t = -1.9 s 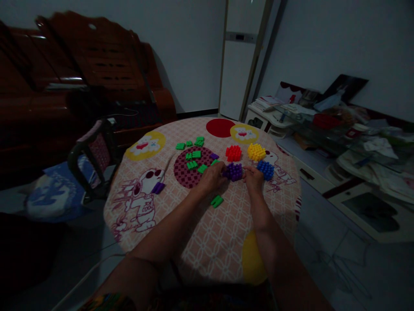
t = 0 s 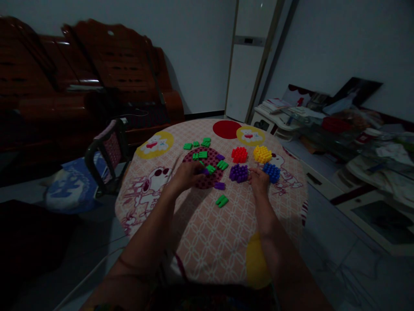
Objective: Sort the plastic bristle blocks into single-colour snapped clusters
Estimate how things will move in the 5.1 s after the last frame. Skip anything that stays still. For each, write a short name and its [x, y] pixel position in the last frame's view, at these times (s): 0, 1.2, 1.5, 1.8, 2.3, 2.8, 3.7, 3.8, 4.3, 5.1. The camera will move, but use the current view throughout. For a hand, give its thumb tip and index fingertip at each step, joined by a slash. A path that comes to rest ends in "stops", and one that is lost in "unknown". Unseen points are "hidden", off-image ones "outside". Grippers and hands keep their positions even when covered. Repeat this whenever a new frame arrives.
purple bristle block: [220, 157] [221, 156] [221, 157] [224, 159] [235, 173] hidden hidden hidden hidden hidden
purple bristle block: [219, 186] [219, 186] [219, 186] [219, 186] [219, 186] [219, 186] [226, 175] stops
left hand: [202, 176]/[204, 171] [221, 157]/[219, 155] [219, 158]/[221, 153] [222, 159]/[223, 154] [232, 181]/[236, 179] [217, 180]/[219, 179] [226, 182]/[227, 175] [227, 182]/[228, 174] [227, 182]/[228, 175] [221, 179]/[223, 175]

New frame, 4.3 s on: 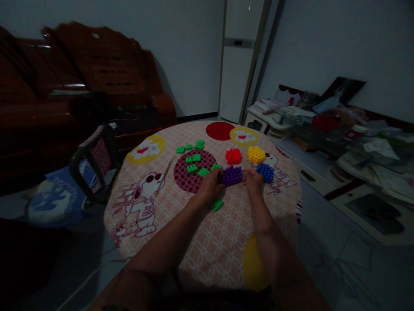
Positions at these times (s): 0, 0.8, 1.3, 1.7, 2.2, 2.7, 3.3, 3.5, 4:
green bristle block: [180, 150] [180, 150] [180, 150] [180, 150] [180, 150] [177, 155] [172, 181] [166, 199] [166, 199]
green bristle block: [200, 144] [200, 144] [200, 144] [200, 144] [200, 142] [200, 151] [192, 165] [189, 172] [189, 172]
green bristle block: [203, 173] [203, 173] [203, 173] [203, 173] [203, 173] [203, 173] [208, 177] [205, 181] [196, 194]
green bristle block: [217, 168] [217, 168] [217, 168] [217, 168] [217, 168] [217, 168] [217, 168] [219, 169] [203, 188]
left hand: [222, 184]/[222, 177] [216, 181]/[217, 178] [222, 186]/[222, 178] [205, 167]/[205, 161] [204, 145]/[198, 138] [202, 153]/[199, 149] [205, 172]/[208, 165] [216, 173]/[222, 167] [204, 179]/[206, 181]
right hand: [246, 174]/[242, 171] [246, 174]/[242, 171] [246, 174]/[242, 171] [245, 174]/[241, 171] [245, 174]/[241, 171] [245, 174]/[241, 171] [246, 173]/[242, 171] [250, 173]/[246, 170] [240, 190]/[237, 187]

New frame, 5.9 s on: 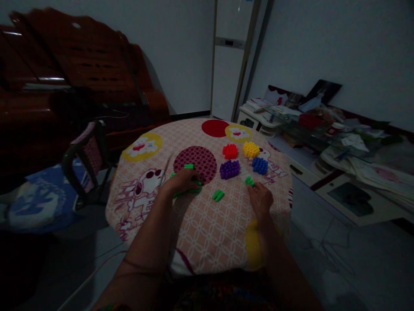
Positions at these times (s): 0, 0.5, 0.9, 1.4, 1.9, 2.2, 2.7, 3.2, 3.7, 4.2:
green bristle block: [167, 194] [167, 194] [167, 194] [167, 194] [167, 194] [167, 194] [182, 190] [235, 187] [238, 184] hidden
green bristle block: [197, 187] [234, 185] [244, 185] [244, 183] hidden hidden hidden hidden hidden hidden
left hand: [196, 187]/[198, 184] [233, 183]/[231, 181] [239, 184]/[241, 183] [241, 184]/[244, 183] [213, 171]/[213, 172] [171, 180]/[167, 182] [189, 185]/[185, 182] [233, 187]/[238, 185] [236, 189]/[238, 181] [241, 189]/[241, 184]

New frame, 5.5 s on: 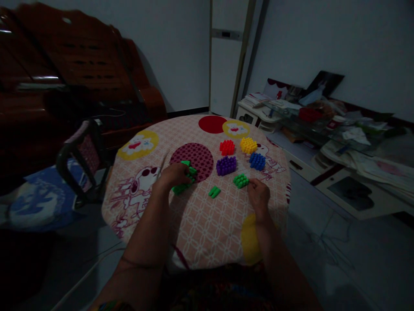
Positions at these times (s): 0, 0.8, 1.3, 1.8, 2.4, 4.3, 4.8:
green bristle block: [171, 175] [171, 175] [171, 175] [173, 173] [220, 174] hidden hidden
green bristle block: [185, 163] [185, 163] [185, 163] [185, 163] [185, 163] [190, 157] [231, 173]
left hand: [189, 181]/[186, 178] [232, 184]/[235, 181] [215, 168]/[215, 166] [173, 175]/[168, 176] [218, 172]/[219, 168] [192, 159]/[192, 156] [230, 176]/[232, 174]

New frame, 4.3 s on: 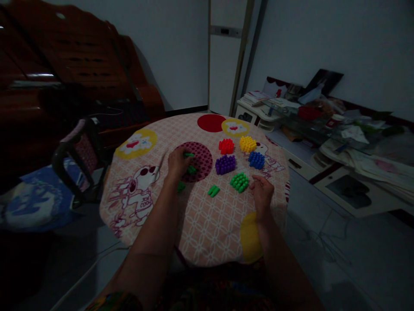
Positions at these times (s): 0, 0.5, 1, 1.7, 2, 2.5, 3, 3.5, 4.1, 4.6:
green bristle block: [189, 155] [230, 172] [232, 178] [232, 176] hidden hidden hidden hidden hidden hidden
green bristle block: [180, 187] [180, 187] [180, 187] [180, 187] [180, 187] [180, 187] [179, 188] [225, 182] [233, 184] hidden
left hand: [191, 158]/[191, 155] [229, 175]/[231, 173] [229, 174]/[231, 174] [229, 173]/[231, 175] [229, 175]/[232, 175] [187, 172]/[185, 170] [178, 188]/[178, 184] [222, 182]/[225, 180] [230, 184]/[233, 184] [195, 171]/[193, 169]

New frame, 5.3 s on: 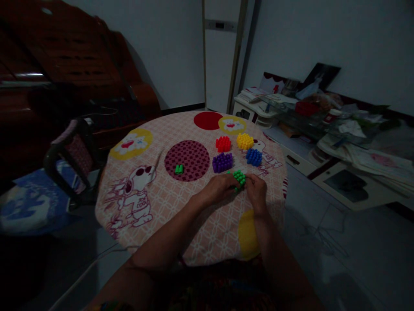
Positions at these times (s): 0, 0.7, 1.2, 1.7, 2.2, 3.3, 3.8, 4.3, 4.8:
green bristle block: [211, 189] [211, 189] [219, 187] [226, 183] hidden hidden hidden hidden hidden
green bristle block: [179, 169] [179, 169] [179, 169] [179, 169] [179, 169] [179, 169] [179, 167] [228, 165] [233, 171]
left hand: [235, 190]/[239, 190] [211, 176]/[209, 177] [216, 191]/[219, 186] [227, 182]/[222, 185] [237, 194]/[227, 169] [225, 175]/[217, 165] [183, 168]/[181, 167] [226, 163]/[229, 160] [235, 168]/[236, 168]

